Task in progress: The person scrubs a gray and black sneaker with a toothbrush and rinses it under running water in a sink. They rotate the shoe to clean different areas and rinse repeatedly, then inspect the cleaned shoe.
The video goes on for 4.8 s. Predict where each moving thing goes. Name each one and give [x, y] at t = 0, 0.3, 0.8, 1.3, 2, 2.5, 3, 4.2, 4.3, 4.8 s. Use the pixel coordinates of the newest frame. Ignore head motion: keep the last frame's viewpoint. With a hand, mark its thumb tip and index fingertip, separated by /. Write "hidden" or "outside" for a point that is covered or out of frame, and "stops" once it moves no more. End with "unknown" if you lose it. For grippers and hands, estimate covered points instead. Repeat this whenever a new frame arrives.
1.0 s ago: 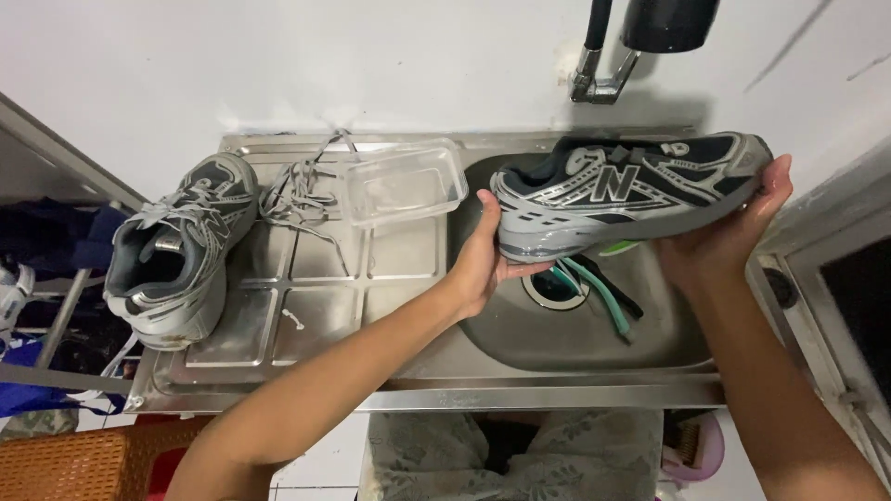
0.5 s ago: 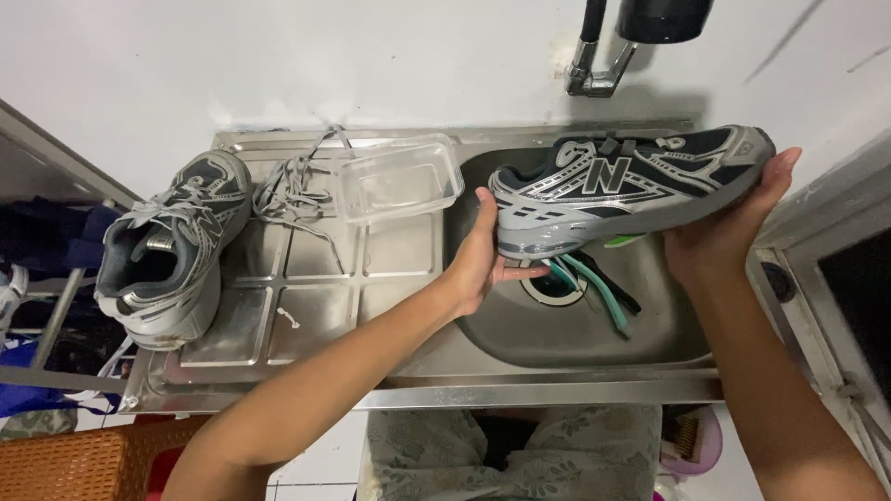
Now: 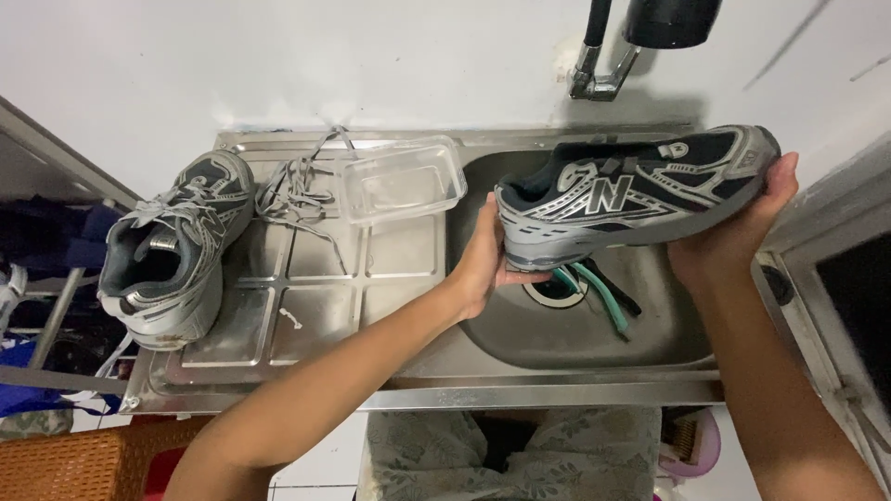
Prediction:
unlaced gray and black sneaker: [631, 198] [631, 198] [620, 195] [613, 195] [630, 181] [617, 210] [620, 207] [545, 248] [545, 248] [534, 249]
green and white toothbrush: [658, 235] [667, 231] [682, 225] [702, 216] [692, 221] [729, 191] hidden [613, 264] [604, 265] [601, 284]
left hand: [493, 191]/[538, 199] [492, 193]/[537, 199] [488, 193]/[541, 218] [487, 199]/[538, 231] [517, 218]/[542, 219] [550, 220]/[542, 240] [522, 197]/[529, 230] [539, 213]/[529, 240] [541, 207]/[532, 237] [542, 237]/[506, 241]
right hand: [791, 159]/[717, 137] [795, 167]/[702, 133] [774, 178]/[704, 134] [751, 168]/[703, 156] [743, 155]/[668, 159] [705, 150]/[629, 154] [685, 158]/[617, 177] [609, 179]/[592, 210] [597, 194]/[582, 229] [575, 266]/[605, 259]

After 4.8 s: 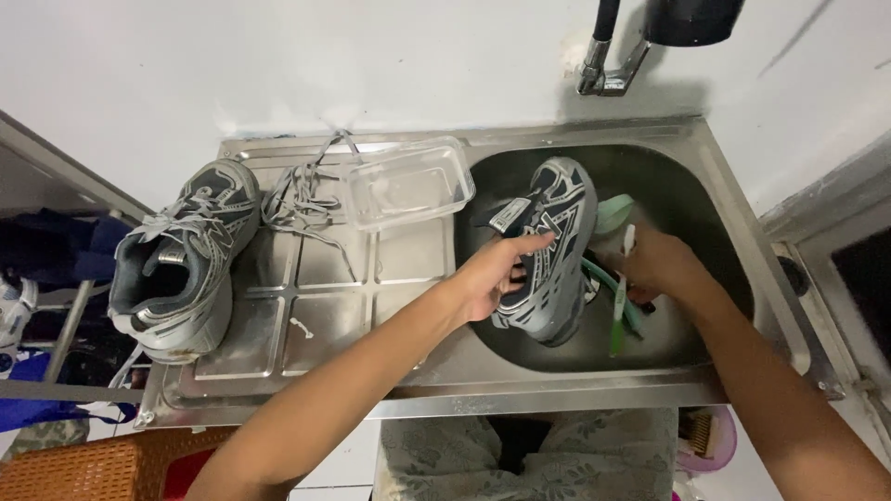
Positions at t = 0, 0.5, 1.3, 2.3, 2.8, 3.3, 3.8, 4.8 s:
unlaced gray and black sneaker: [547, 250] [545, 273] [529, 254] [521, 249] [516, 257] [522, 254] [526, 258] [539, 253]
green and white toothbrush: [621, 289] [625, 317] [618, 300] stops
mint green scrubber: [611, 213] [611, 213] [618, 194] [587, 268] [555, 271] [568, 258] [604, 168] [609, 211]
left hand: [556, 240]/[517, 243] [544, 221]/[517, 246] [507, 203]/[498, 239] [500, 198]/[479, 242] [505, 206]/[486, 245] [504, 207]/[482, 247] [508, 205]/[492, 245] [499, 194]/[517, 223]
right hand: [589, 267]/[619, 258] [615, 273]/[647, 285] [635, 163]/[648, 209] [600, 224]/[580, 231] [565, 235]/[556, 254] [575, 224]/[565, 228] [609, 116]/[596, 145] [630, 207]/[615, 205]

